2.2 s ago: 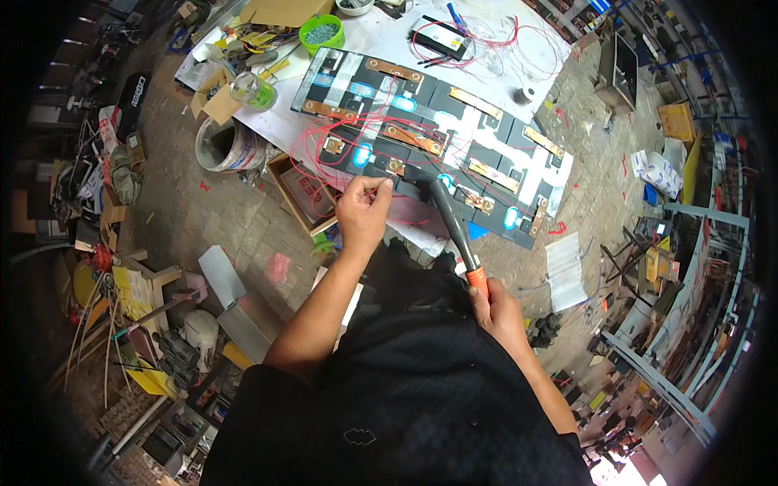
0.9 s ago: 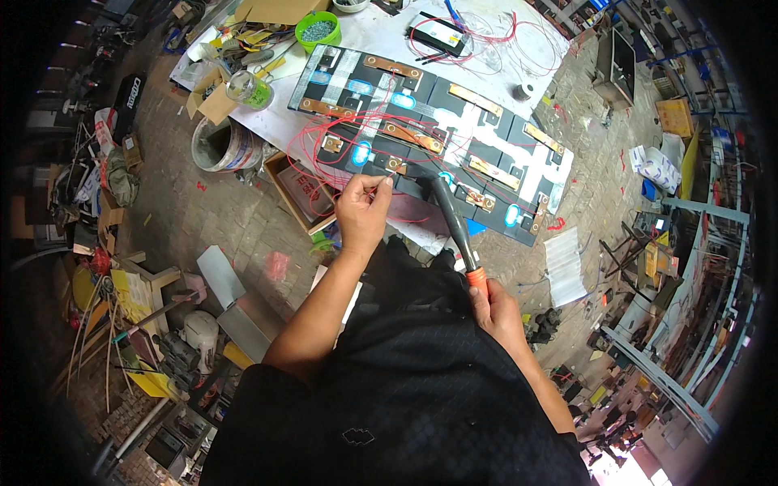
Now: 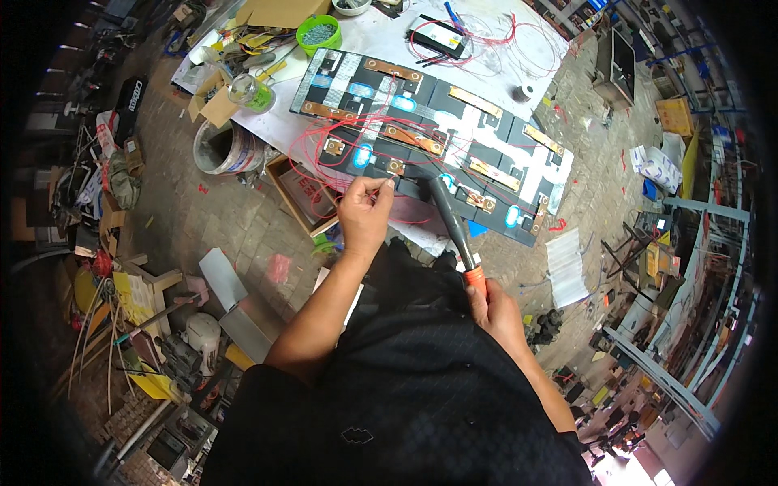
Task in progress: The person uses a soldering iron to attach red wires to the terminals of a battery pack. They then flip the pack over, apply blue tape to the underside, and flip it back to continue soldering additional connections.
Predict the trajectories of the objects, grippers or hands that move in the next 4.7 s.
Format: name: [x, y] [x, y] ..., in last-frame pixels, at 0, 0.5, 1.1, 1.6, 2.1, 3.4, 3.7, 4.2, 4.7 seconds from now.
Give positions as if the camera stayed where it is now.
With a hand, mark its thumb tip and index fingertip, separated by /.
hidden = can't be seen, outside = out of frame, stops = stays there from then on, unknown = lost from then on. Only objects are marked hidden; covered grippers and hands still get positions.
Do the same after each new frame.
soldering iron with orange handle: [456, 233] [455, 231] [458, 232] [462, 235] [521, 232] [580, 173] [598, 187] [612, 180] [628, 180]
red wire harness with white connector: [346, 152] [343, 153] [345, 153] [344, 153] [333, 159] [279, 296] [238, 409] outside outside
left hand: [390, 184]/[385, 184] [391, 184]/[387, 185] [392, 184]/[389, 186] [392, 183]/[387, 185] [389, 184]/[382, 179] [188, 332]/[173, 320] unknown
right hand: [471, 288]/[479, 292] [473, 287]/[480, 292] [476, 288]/[483, 294] [484, 293]/[488, 299] [542, 303]/[531, 308] [586, 268]/[587, 257] [594, 280]/[594, 269] [600, 280]/[601, 265] [596, 307]/[599, 282]

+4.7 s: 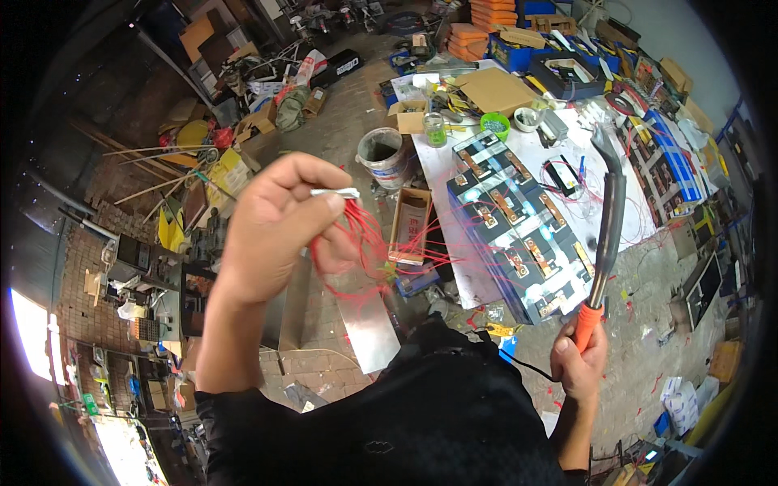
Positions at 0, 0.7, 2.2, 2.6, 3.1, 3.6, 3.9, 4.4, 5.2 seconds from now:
soldering iron with orange handle: [609, 241] [556, 198] [465, 145] [464, 142] [453, 151] [460, 172] [468, 191] [573, 244] [626, 258]
red wire harness with white connector: [362, 249] [413, 262] [423, 271] [420, 266] [420, 272] [422, 275] [425, 277] [371, 262] [431, 311]
left hand: [334, 196]/[339, 187] [403, 214]/[405, 208] [420, 240]/[424, 224] [420, 241]/[424, 223] [420, 244]/[424, 226] [431, 243]/[424, 237] [412, 250]/[406, 248] [296, 236]/[297, 236] [387, 364]/[387, 355]
right hand: [560, 342]/[571, 330] [509, 306]/[525, 296] [434, 241]/[451, 226] [434, 237]/[454, 223] [437, 242]/[452, 220] [434, 258]/[449, 243] [450, 284]/[461, 272] [545, 335]/[552, 326] [586, 344]/[599, 331]

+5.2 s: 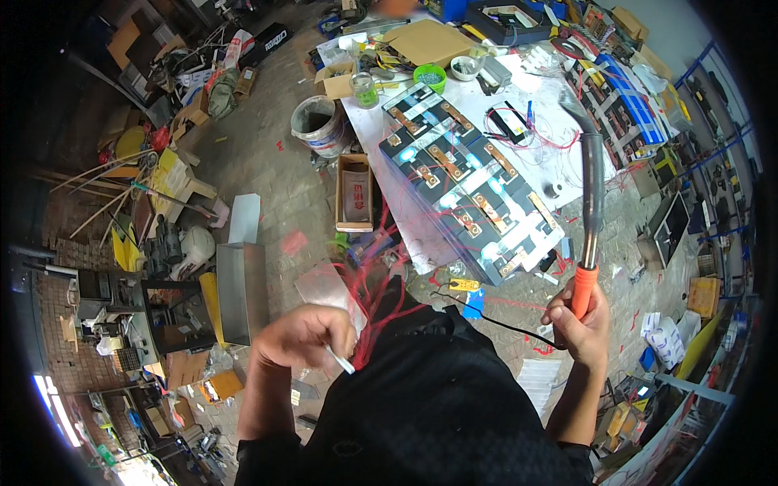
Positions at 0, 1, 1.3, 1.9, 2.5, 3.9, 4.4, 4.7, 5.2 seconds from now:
soldering iron with orange handle: [592, 213] [561, 214] [550, 201] [497, 157] [479, 153] [511, 170] [473, 152] [438, 146] [418, 149]
red wire harness with white connector: [371, 298] [375, 209] [373, 194] [372, 197] [399, 196] [405, 205] [421, 213] [398, 202] [390, 197]
left hand: [334, 365]/[333, 353] [381, 164]/[374, 145] [379, 152]/[380, 153] [420, 210]/[422, 202] [407, 176]/[402, 160] [453, 229]/[445, 227] [420, 218]/[423, 219] [419, 231]/[425, 224] [395, 226]/[399, 218]
right hand: [554, 310]/[568, 294] [522, 312]/[539, 299] [507, 296]/[526, 285] [466, 252]/[482, 239] [448, 248]/[463, 236] [471, 261]/[485, 247] [454, 236]/[464, 221] [432, 222]/[441, 212] [419, 218]/[429, 212]

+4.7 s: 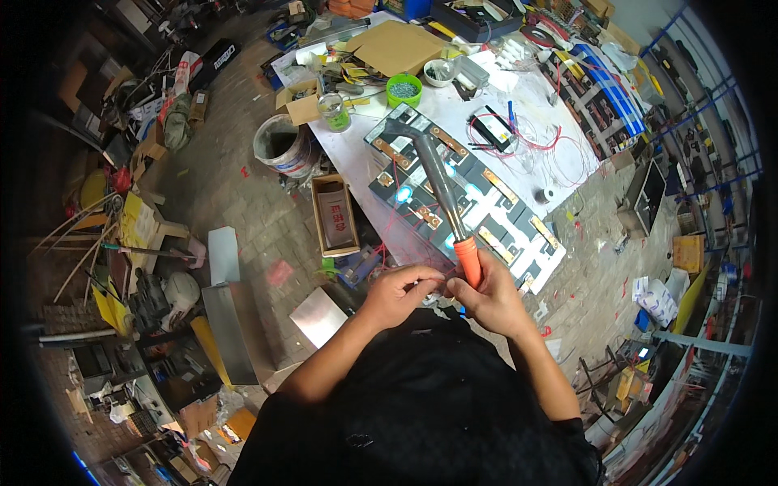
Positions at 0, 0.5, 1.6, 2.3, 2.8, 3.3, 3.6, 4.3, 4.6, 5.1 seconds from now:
soldering iron with orange handle: [445, 197] [419, 198] [382, 169] [385, 174] [451, 190] [581, 246] [588, 231] [576, 191] [561, 178] [467, 203]
red wire harness with white connector: [407, 261] [396, 253] [352, 267] [345, 264] [362, 270] [409, 271] [414, 262] [419, 256] [410, 256] [408, 248]
left hand: [432, 286]/[437, 277] [405, 281]/[407, 271] [317, 242]/[325, 249] [309, 243]/[316, 248] [295, 247]/[306, 253] [357, 255]/[362, 261] [365, 227]/[366, 225] [372, 212]/[376, 215] [373, 214]/[374, 216] [374, 200]/[380, 203]
right hand: [450, 283]/[457, 270] [434, 277]/[441, 265] [384, 228]/[385, 214] [375, 229]/[378, 213] [434, 262]/[439, 252] [543, 290]/[547, 289] [548, 271]/[553, 271] [552, 242]/[557, 224] [549, 247]/[552, 238] [498, 250]/[496, 258]

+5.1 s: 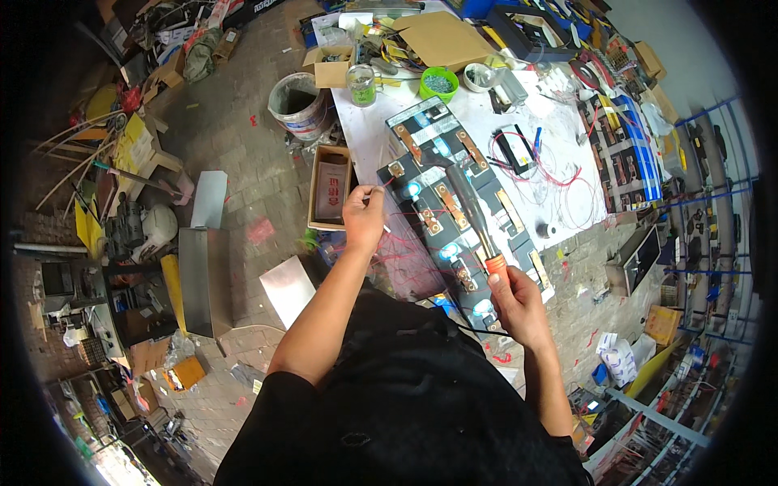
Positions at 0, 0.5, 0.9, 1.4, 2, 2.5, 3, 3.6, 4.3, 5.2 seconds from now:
soldering iron with orange handle: [475, 219] [455, 214] [452, 213] [451, 215] [450, 215] [453, 214] [454, 213] [454, 213] [478, 205] [551, 225]
left hand: [378, 187]/[382, 191] [387, 185]/[389, 186] [386, 185]/[390, 186] [389, 184]/[390, 188] [391, 185]/[393, 188] [394, 188]/[393, 193] [395, 189]/[394, 195] [396, 187]/[394, 194] [394, 187]/[393, 192] [383, 203]/[372, 195]
right hand: [493, 276]/[488, 283] [477, 260]/[477, 276] [476, 258]/[480, 274] [474, 261]/[481, 275] [470, 264]/[479, 276] [472, 262]/[484, 275] [473, 260]/[485, 275] [474, 260]/[487, 273] [496, 261]/[493, 271] [552, 291]/[540, 296]

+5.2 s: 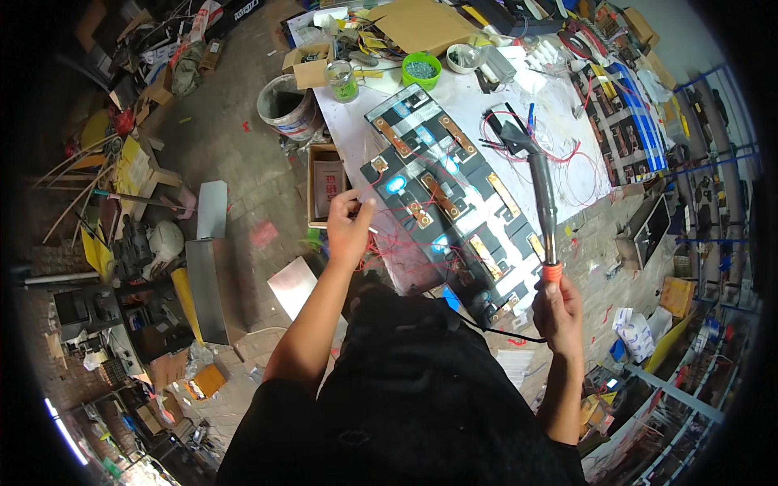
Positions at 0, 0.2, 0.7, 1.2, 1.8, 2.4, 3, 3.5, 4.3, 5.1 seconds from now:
soldering iron with orange handle: [546, 209] [570, 228] [606, 275] [606, 330] [598, 353] [610, 356] [603, 358] [618, 364] [553, 317] [520, 265]
red wire harness with white connector: [395, 241] [372, 259] [354, 296] [237, 359] outside hidden outside [216, 388] [311, 299] [298, 351]
left hand: [371, 199]/[360, 192] [340, 238]/[327, 228] [285, 341]/[278, 328] [121, 391]/[124, 386] unknown
right hand: [550, 280]/[539, 285] [567, 296]/[555, 298] [584, 329]/[575, 329] [575, 366]/[567, 371] [570, 383]/[564, 387] [584, 384]/[580, 388] [579, 388]/[578, 389] [591, 393]/[591, 391] [549, 345]/[549, 345] [527, 284]/[528, 283]

